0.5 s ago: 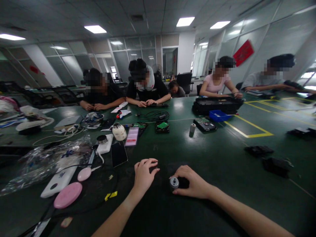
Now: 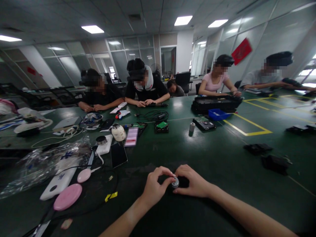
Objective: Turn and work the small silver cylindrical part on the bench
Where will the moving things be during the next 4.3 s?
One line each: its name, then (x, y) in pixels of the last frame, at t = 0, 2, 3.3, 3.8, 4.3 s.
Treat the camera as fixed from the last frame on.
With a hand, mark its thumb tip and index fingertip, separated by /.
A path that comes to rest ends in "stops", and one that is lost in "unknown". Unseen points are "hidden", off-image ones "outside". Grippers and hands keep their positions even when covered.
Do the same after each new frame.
left hand: (173, 177)/(172, 175) (178, 182)/(177, 178) (163, 166)/(162, 164) (170, 172)/(168, 171) (175, 181)/(175, 180)
right hand: (176, 195)/(175, 182) (207, 197)/(189, 168) (176, 194)/(170, 179) (174, 193)/(171, 181) (174, 193)/(174, 184)

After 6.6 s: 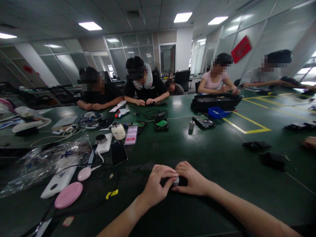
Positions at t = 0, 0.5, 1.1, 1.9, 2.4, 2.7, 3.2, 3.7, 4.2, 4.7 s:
left hand: (174, 177)/(176, 176) (179, 189)/(175, 167) (180, 190)/(175, 167) stops
right hand: (174, 191)/(174, 181) (182, 184)/(174, 175) (180, 187)/(174, 177) (178, 180)/(174, 171) (180, 168)/(181, 169) (183, 169)/(185, 169) (181, 168)/(186, 170) (175, 180)/(178, 182) (174, 180)/(171, 178) (184, 167)/(182, 165)

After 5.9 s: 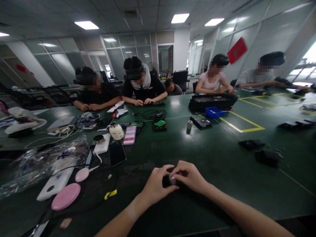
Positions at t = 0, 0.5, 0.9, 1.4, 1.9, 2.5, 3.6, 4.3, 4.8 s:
right hand: (171, 177)/(171, 176) (173, 173)/(176, 175) (173, 178)/(173, 178) (173, 177)/(173, 178) (177, 170)/(178, 179) (176, 172)/(176, 180) (179, 169)/(180, 180) (182, 164)/(176, 175) (181, 164)/(175, 172)

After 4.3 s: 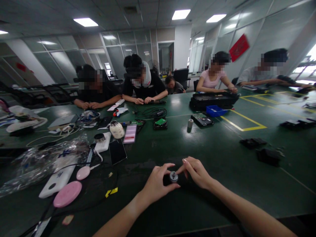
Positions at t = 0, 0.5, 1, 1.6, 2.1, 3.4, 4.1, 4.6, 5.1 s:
right hand: (183, 162)/(177, 174) (182, 163)/(176, 171) (176, 171)/(173, 171) (181, 164)/(180, 161) (175, 173)/(173, 173) (173, 177)/(178, 176) (177, 170)/(174, 169) (178, 168)/(178, 171) (177, 179)/(171, 174)

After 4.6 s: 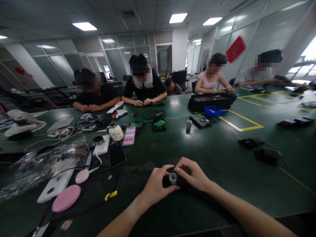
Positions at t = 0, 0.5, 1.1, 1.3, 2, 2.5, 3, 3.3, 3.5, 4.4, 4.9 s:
right hand: (177, 169)/(177, 172) (176, 181)/(170, 175) (178, 169)/(173, 164) (180, 164)/(176, 159) (184, 168)/(176, 159) (179, 174)/(176, 167) (176, 179)/(171, 174) (176, 181)/(170, 175) (175, 183)/(168, 177) (175, 182)/(169, 178) (175, 186)/(168, 180)

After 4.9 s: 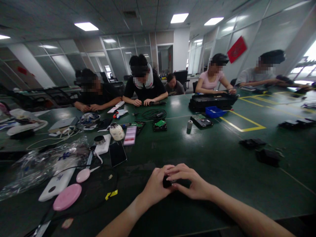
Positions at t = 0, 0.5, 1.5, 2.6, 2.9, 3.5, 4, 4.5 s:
right hand: (176, 187)/(168, 180) (177, 182)/(169, 174) (181, 165)/(177, 162) (178, 175)/(175, 173) (176, 179)/(173, 175) (176, 181)/(170, 183) (175, 181)/(171, 178) (175, 177)/(170, 173)

